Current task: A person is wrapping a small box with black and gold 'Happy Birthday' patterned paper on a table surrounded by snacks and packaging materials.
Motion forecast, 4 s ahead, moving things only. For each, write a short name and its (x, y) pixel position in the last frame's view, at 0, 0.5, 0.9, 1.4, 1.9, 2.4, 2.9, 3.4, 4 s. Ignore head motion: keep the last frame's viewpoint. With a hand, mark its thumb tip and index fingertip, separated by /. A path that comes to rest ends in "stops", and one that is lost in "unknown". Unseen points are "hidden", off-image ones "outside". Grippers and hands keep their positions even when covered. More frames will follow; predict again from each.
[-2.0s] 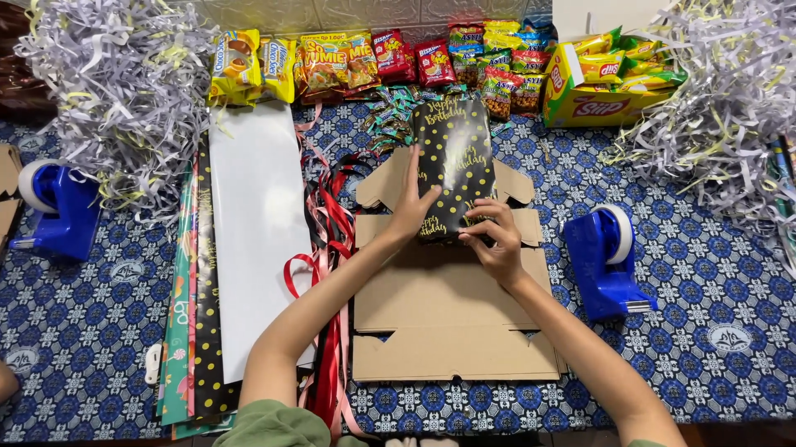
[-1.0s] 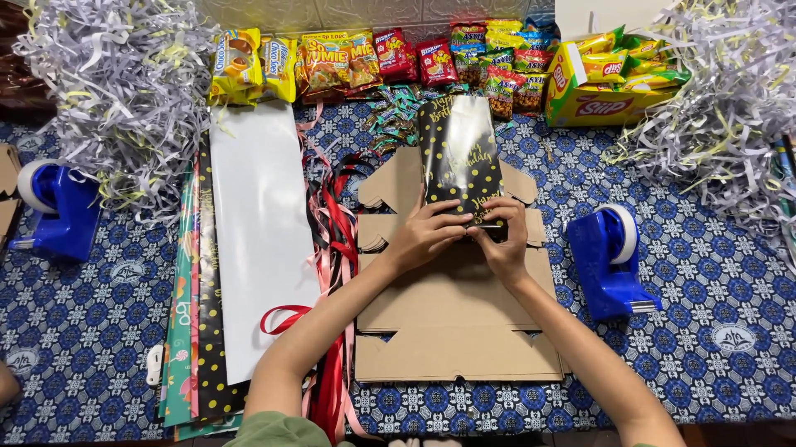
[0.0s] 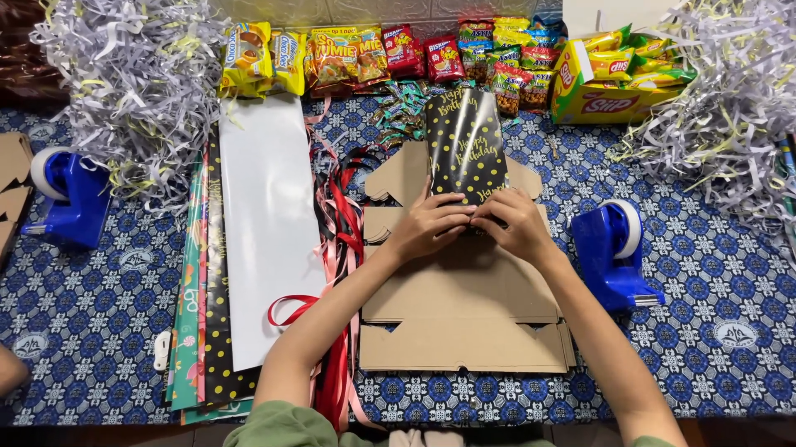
piece of clear tape: hidden hidden hidden hidden hidden hidden (646, 276) (648, 301) (645, 306)
right hand: (470, 218)/(476, 217) (470, 211)/(474, 213) (471, 210)/(484, 207) (500, 251)/(501, 228) (669, 279)/(646, 285) (645, 293)/(641, 293) (658, 287)/(651, 295) (654, 312)/(659, 316) (650, 316)/(641, 313)

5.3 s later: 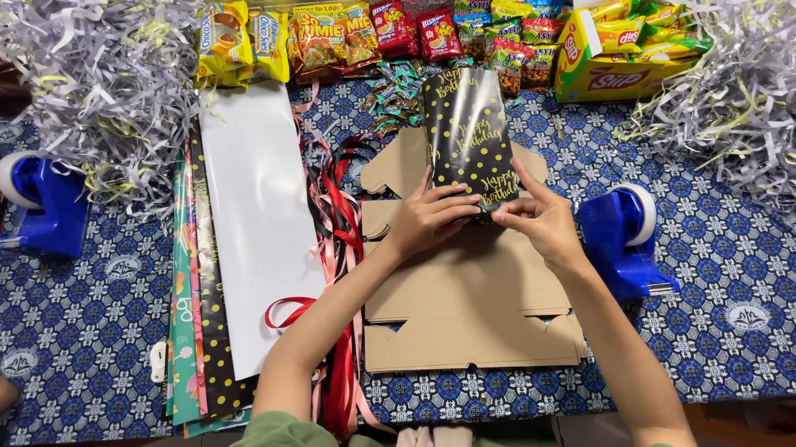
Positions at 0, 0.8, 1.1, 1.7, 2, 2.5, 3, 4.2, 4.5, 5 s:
piece of clear tape: (491, 215) (482, 204) (482, 202) (482, 204) (484, 200) (494, 200) (497, 199) (481, 204) stops
right hand: (494, 217)/(512, 161) (482, 207)/(501, 184) (483, 207)/(501, 190) (484, 208)/(499, 194) (485, 200)/(487, 180) (496, 205)/(496, 187) (501, 200)/(500, 187) (482, 210)/(495, 185) (482, 211)/(494, 191) (480, 209)/(488, 203)

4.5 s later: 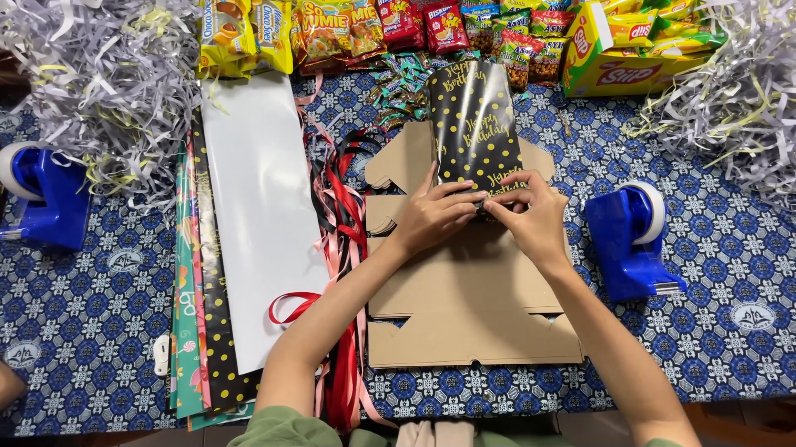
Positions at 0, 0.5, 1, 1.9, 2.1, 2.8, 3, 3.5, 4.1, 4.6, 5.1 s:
box wrapped in black and gold birthday paper: (476, 137) (475, 136) (475, 138) (482, 132) (475, 135) (461, 117) (473, 123) (478, 169) (473, 157) stops
left hand: (476, 210)/(475, 211) (475, 211)/(474, 212) (473, 213)/(472, 213) (450, 187)/(445, 143) (442, 170)/(424, 145) (448, 177)/(416, 137) (443, 185)/(422, 143) (422, 175)/(430, 137) (430, 178)/(419, 130) (443, 193)/(421, 133) (458, 202)/(419, 131)
right hand: (489, 208)/(502, 188) (487, 205)/(496, 200) (488, 206)/(508, 187) (500, 153)/(518, 146) (494, 159)/(513, 147) (489, 170)/(526, 136) (481, 190)/(520, 135) (496, 166)/(527, 128) (513, 163)/(510, 134) (499, 178)/(515, 126) (482, 194)/(515, 124)

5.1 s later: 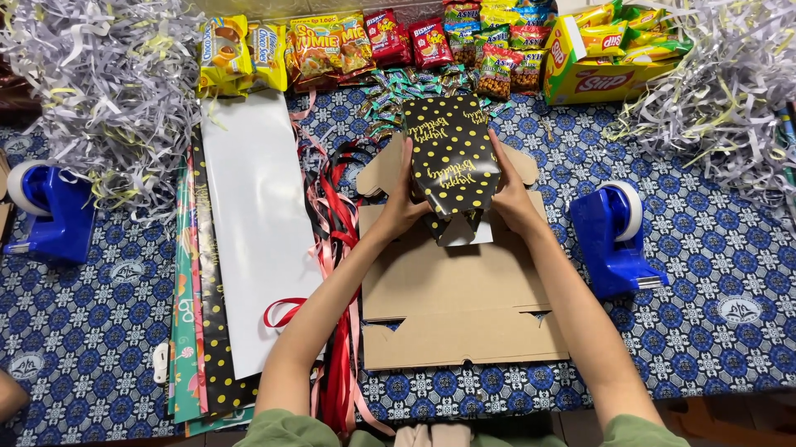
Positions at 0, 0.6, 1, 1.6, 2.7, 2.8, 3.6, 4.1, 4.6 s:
left hand: (444, 204)/(405, 139) (442, 206)/(416, 144) (437, 206)/(414, 149) (448, 205)/(419, 153) (434, 200)/(417, 151) (428, 208)/(419, 149) (449, 239)/(419, 199) (451, 245)/(440, 211) (453, 246)/(455, 222)
right hand: (466, 195)/(495, 130) (460, 195)/(490, 132) (462, 198)/(481, 146) (460, 194)/(479, 155) (451, 190)/(475, 152) (455, 188)/(475, 154) (461, 186)/(480, 165) stops

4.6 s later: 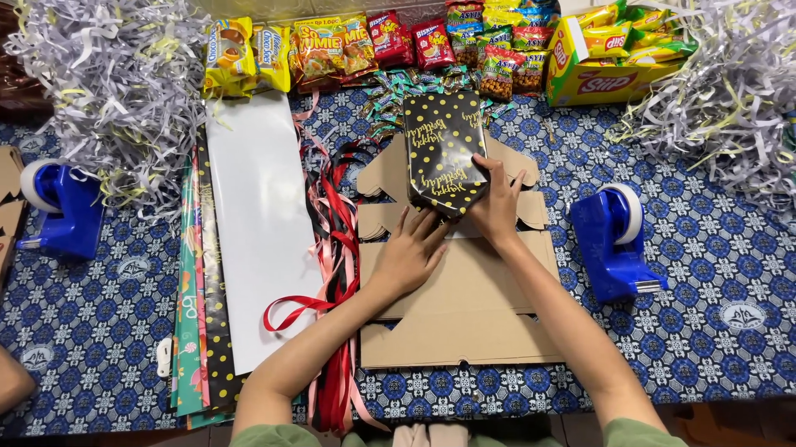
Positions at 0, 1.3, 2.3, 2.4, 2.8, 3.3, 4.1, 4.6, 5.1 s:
left hand: (449, 247)/(452, 223) (450, 245)/(438, 228) (442, 244)/(439, 216) (443, 245)/(439, 215) (443, 244)/(441, 220) (437, 242)/(442, 220) (414, 216)/(399, 201) (421, 222)/(407, 184) (443, 239)/(448, 227)
right hand: (456, 189)/(477, 165) (451, 238)/(454, 222) (465, 237)/(454, 230) (463, 236)/(454, 229) (463, 243)/(456, 229) (458, 234)/(438, 228) (462, 235)/(441, 231) (460, 235)/(440, 231) (462, 234)/(449, 235)

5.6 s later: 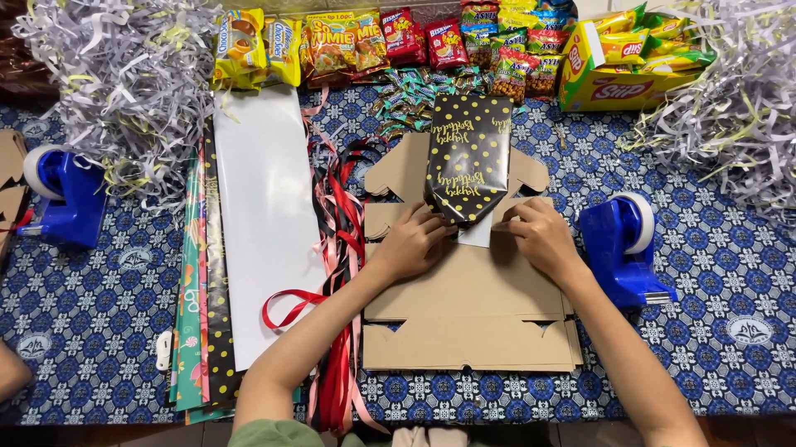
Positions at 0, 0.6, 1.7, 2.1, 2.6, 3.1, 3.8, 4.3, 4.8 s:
box wrapped in black and gold birthday paper: (468, 159) (468, 159) (468, 160) (468, 159) (468, 159) (468, 158) (465, 159) (457, 158) (449, 159)
left hand: (440, 245)/(447, 235) (437, 246)/(444, 233) (433, 247)/(454, 236) (435, 249)/(453, 241) (435, 249)/(453, 241) (435, 249)/(454, 239) (438, 243)/(454, 236) (443, 239)/(459, 233) (404, 189)/(399, 160)
right hand: (513, 224)/(505, 232) (500, 238)/(474, 234) (479, 239)/(465, 233) (479, 240)/(458, 240) (489, 234)/(479, 236) (491, 228)/(478, 232) (493, 205)/(500, 191) (477, 202)/(472, 157) (468, 203)/(477, 168)

